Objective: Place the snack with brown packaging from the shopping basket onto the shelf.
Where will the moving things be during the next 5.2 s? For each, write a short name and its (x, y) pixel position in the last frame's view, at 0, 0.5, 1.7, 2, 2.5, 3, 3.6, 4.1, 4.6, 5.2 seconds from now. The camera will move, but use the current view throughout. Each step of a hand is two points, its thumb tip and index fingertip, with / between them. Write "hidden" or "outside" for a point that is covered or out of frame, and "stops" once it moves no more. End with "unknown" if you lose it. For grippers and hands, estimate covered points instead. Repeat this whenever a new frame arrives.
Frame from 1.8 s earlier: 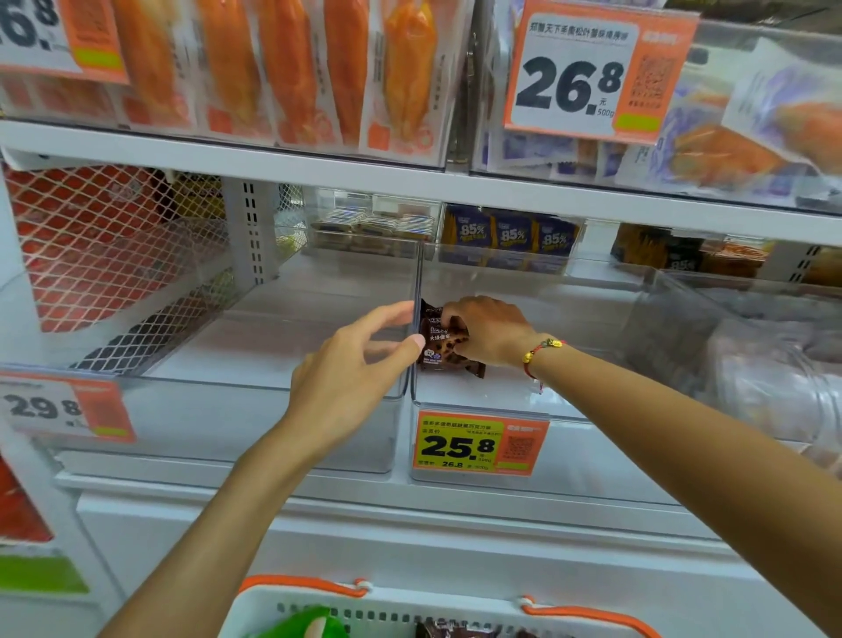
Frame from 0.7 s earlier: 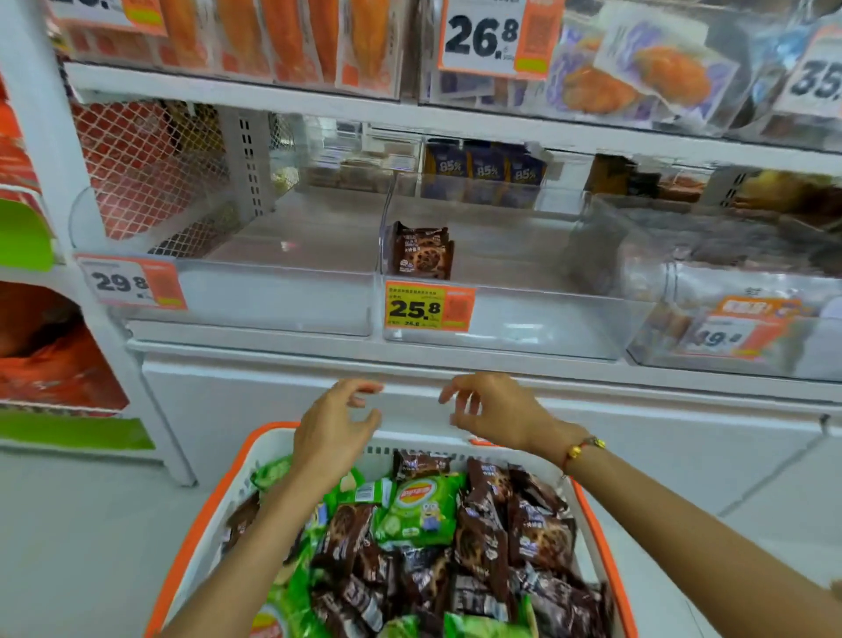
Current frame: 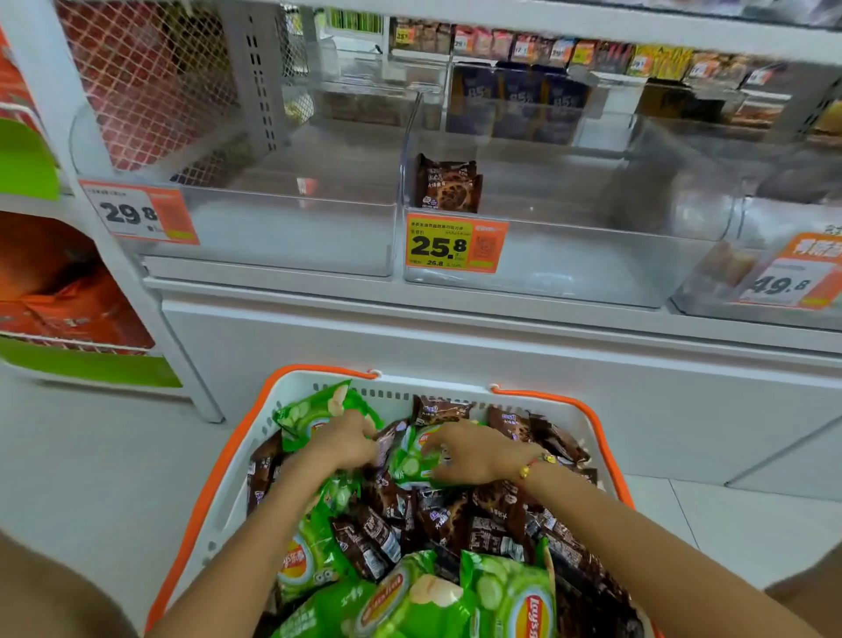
brown cookie packet: (384, 447) (428, 314) (454, 180) (441, 196) (444, 200) (446, 193) stops
brown cookie packet: (500, 505) (500, 505) (500, 505) (500, 505) (500, 505) (500, 505) (500, 505) (500, 505) (499, 461) (487, 342)
left hand: (376, 458)/(377, 455) (391, 314)/(411, 323) (409, 177)/(407, 137) (409, 176)/(406, 138) (409, 176)/(406, 137) (410, 175)/(405, 137) (402, 320)/(416, 304) (426, 494)/(430, 455) (461, 429)/(460, 413) (476, 349)/(470, 325)
right hand: (427, 468)/(417, 445) (428, 318)/(429, 297) (459, 181)/(460, 159) (439, 195)/(437, 178) (435, 192)/(433, 171) (446, 180)/(444, 154) (468, 363)/(454, 355) (450, 464)/(463, 420) (501, 446)/(491, 429) (479, 326)/(477, 295)

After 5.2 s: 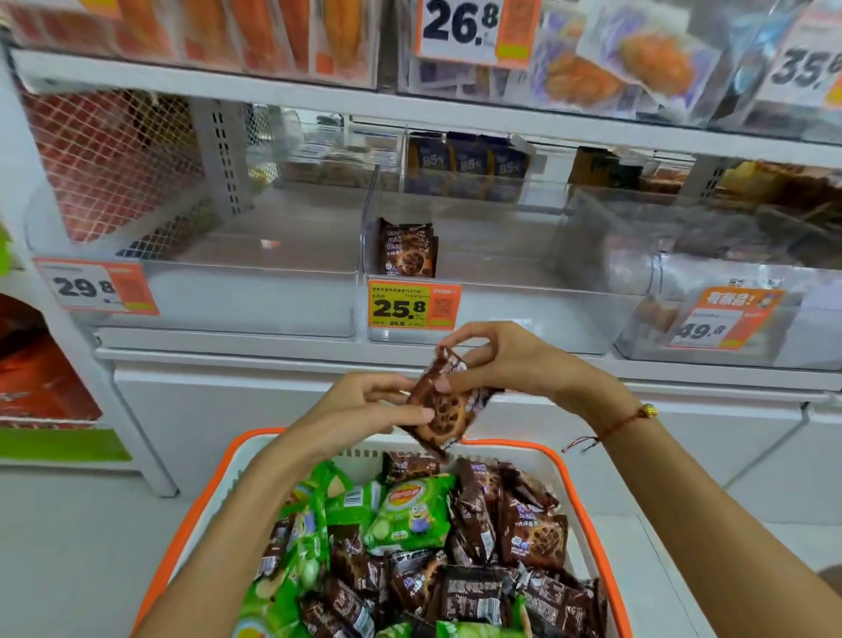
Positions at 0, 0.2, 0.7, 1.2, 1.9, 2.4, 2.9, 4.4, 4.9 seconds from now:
brown cookie packet: (447, 401) (429, 333) (440, 219) (401, 266) (402, 266) (403, 257) (403, 257) (403, 257) hidden
brown cookie packet: (471, 516) (471, 516) (471, 516) (471, 516) (471, 516) (471, 516) (470, 506) (443, 198) (396, 261)
left hand: (438, 408)/(432, 383) (427, 353)/(422, 335) (357, 224)/(349, 196) (362, 233)/(367, 214) (382, 271)/(367, 211) (379, 274)/(346, 212) (404, 462)/(421, 433) (366, 244)/(350, 216) (386, 274)/(363, 214)
right hand: (440, 385)/(437, 355) (432, 316)/(441, 291) (425, 213)/(429, 193) (393, 270)/(389, 248) (411, 261)/(403, 249) (432, 261)/(416, 238) (464, 467)/(456, 448) (455, 217)/(457, 193) (401, 280)/(400, 261)

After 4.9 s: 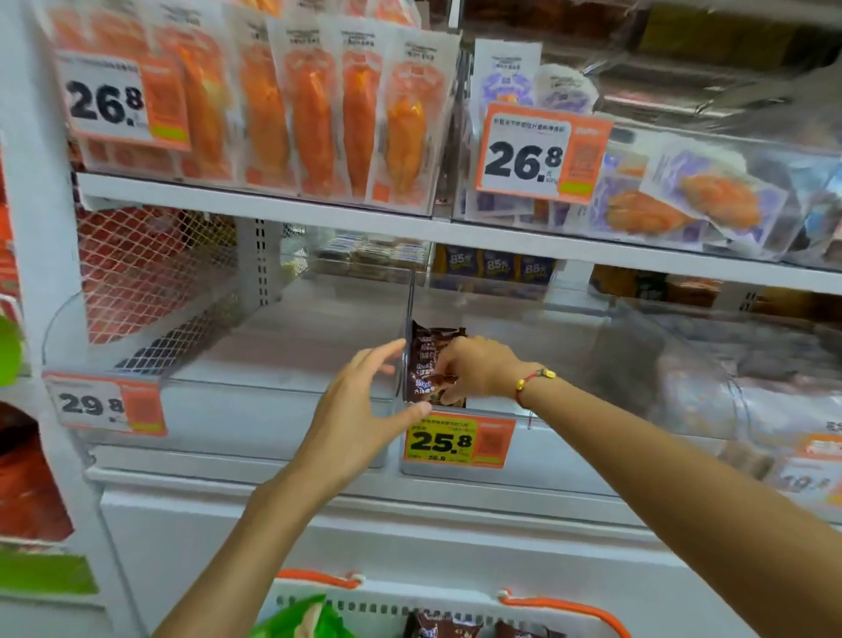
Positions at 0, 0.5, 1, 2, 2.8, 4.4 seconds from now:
brown cookie packet: (434, 378) (434, 378) (437, 377) (454, 383) (454, 383) hidden
brown cookie packet: hidden hidden hidden outside (496, 632) (440, 382)
left hand: (429, 403)/(406, 334) (431, 401)/(406, 332) (430, 404)/(406, 334) outside outside/(517, 616) (429, 406)/(404, 338)
right hand: (437, 395)/(435, 372) (432, 380)/(426, 361) (437, 384)/(429, 360) outside (521, 540)/(518, 578) (440, 392)/(438, 378)

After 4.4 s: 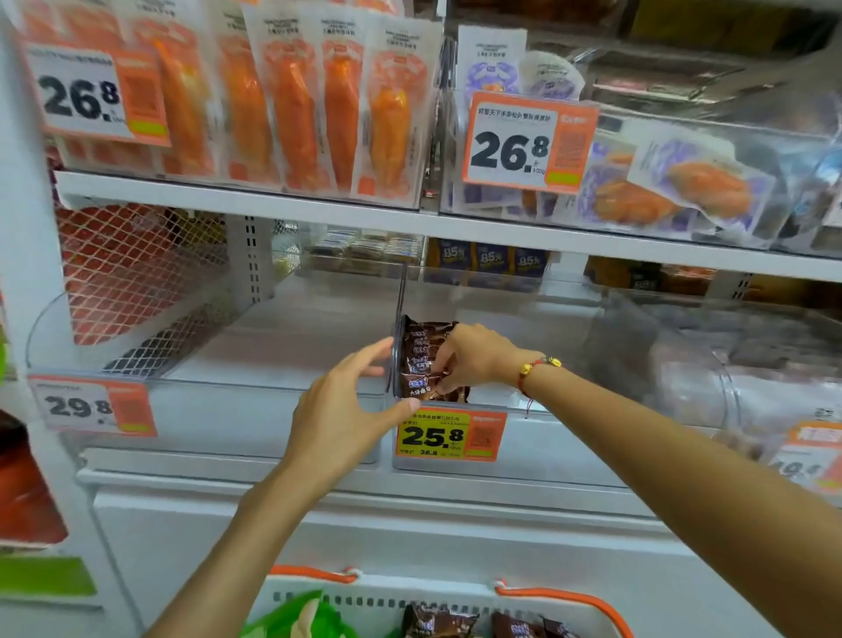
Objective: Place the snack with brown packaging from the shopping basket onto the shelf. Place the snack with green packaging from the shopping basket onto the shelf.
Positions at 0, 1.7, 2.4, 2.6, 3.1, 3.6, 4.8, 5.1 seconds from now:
green Lay's chip bag: hidden outside outside outside (301, 364) (211, 307) (228, 303) (229, 304)
left hand: (420, 402)/(394, 334) outside (471, 567)/(465, 574) (486, 617)/(456, 619) (283, 409)/(300, 381) (54, 288)/(48, 289) (51, 330)/(13, 275) (50, 330)/(12, 275)
right hand: (433, 387)/(430, 373) outside (530, 613)/(509, 599) (500, 567)/(484, 529) (372, 337)/(396, 311) (218, 286)/(263, 289) (226, 299)/(221, 268) (229, 306)/(218, 271)

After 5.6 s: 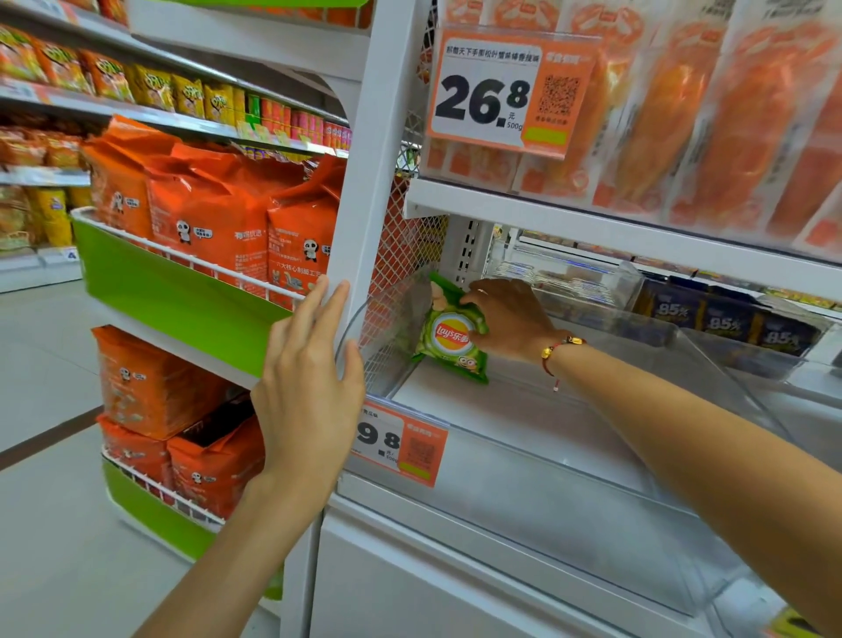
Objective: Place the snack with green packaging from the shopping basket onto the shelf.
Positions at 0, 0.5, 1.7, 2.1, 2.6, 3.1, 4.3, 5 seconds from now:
green Lay's chip bag: hidden hidden outside outside outside (523, 343) (449, 357) (458, 408)
left hand: (353, 341)/(341, 279) (384, 353)/(343, 279) outside outside outside/(696, 495) (375, 342)/(365, 287) (371, 359)/(334, 285) (503, 436)/(501, 387)
right hand: (464, 334)/(460, 297) (509, 378)/(493, 339) outside outside outside/(796, 461) (540, 326)/(556, 324) (453, 347)/(457, 320) (596, 507)/(578, 481)

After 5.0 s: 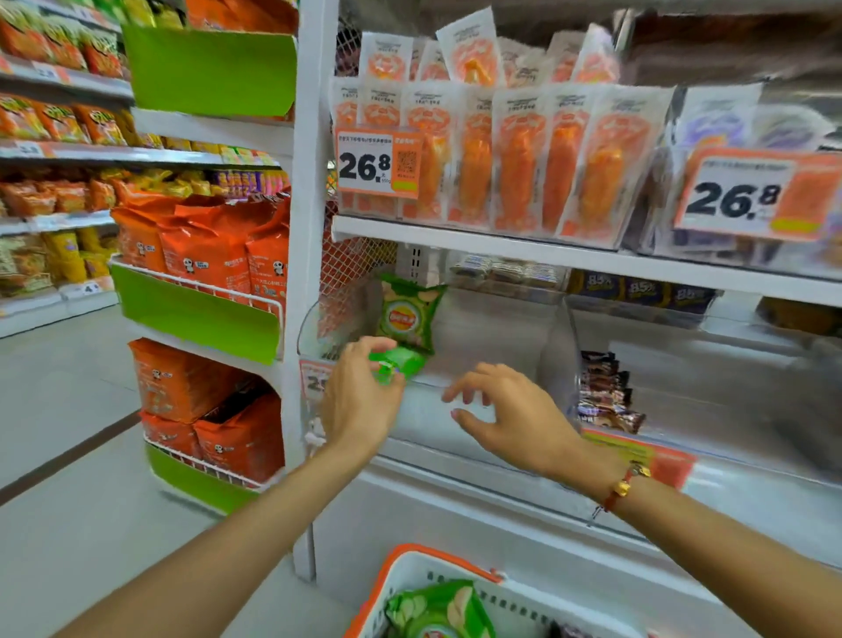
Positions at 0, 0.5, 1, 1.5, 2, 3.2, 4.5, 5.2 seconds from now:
green Lay's chip bag: (399, 362) (399, 362) (399, 362) (399, 362) (399, 362) (398, 365) (410, 332) (406, 333)
green Lay's chip bag: outside outside outside outside (568, 501) (448, 320) stops
left hand: (400, 373)/(396, 343) (476, 622)/(461, 593) outside (547, 608)/(529, 609) (458, 458)/(434, 401) (395, 373)/(395, 343) (419, 321)/(403, 296) (416, 334)/(395, 295)
right hand: (450, 405)/(442, 393) outside/(516, 608) outside outside/(551, 595) (479, 457)/(498, 399) (478, 327)/(482, 272) (469, 332)/(464, 298) (462, 337)/(461, 299)

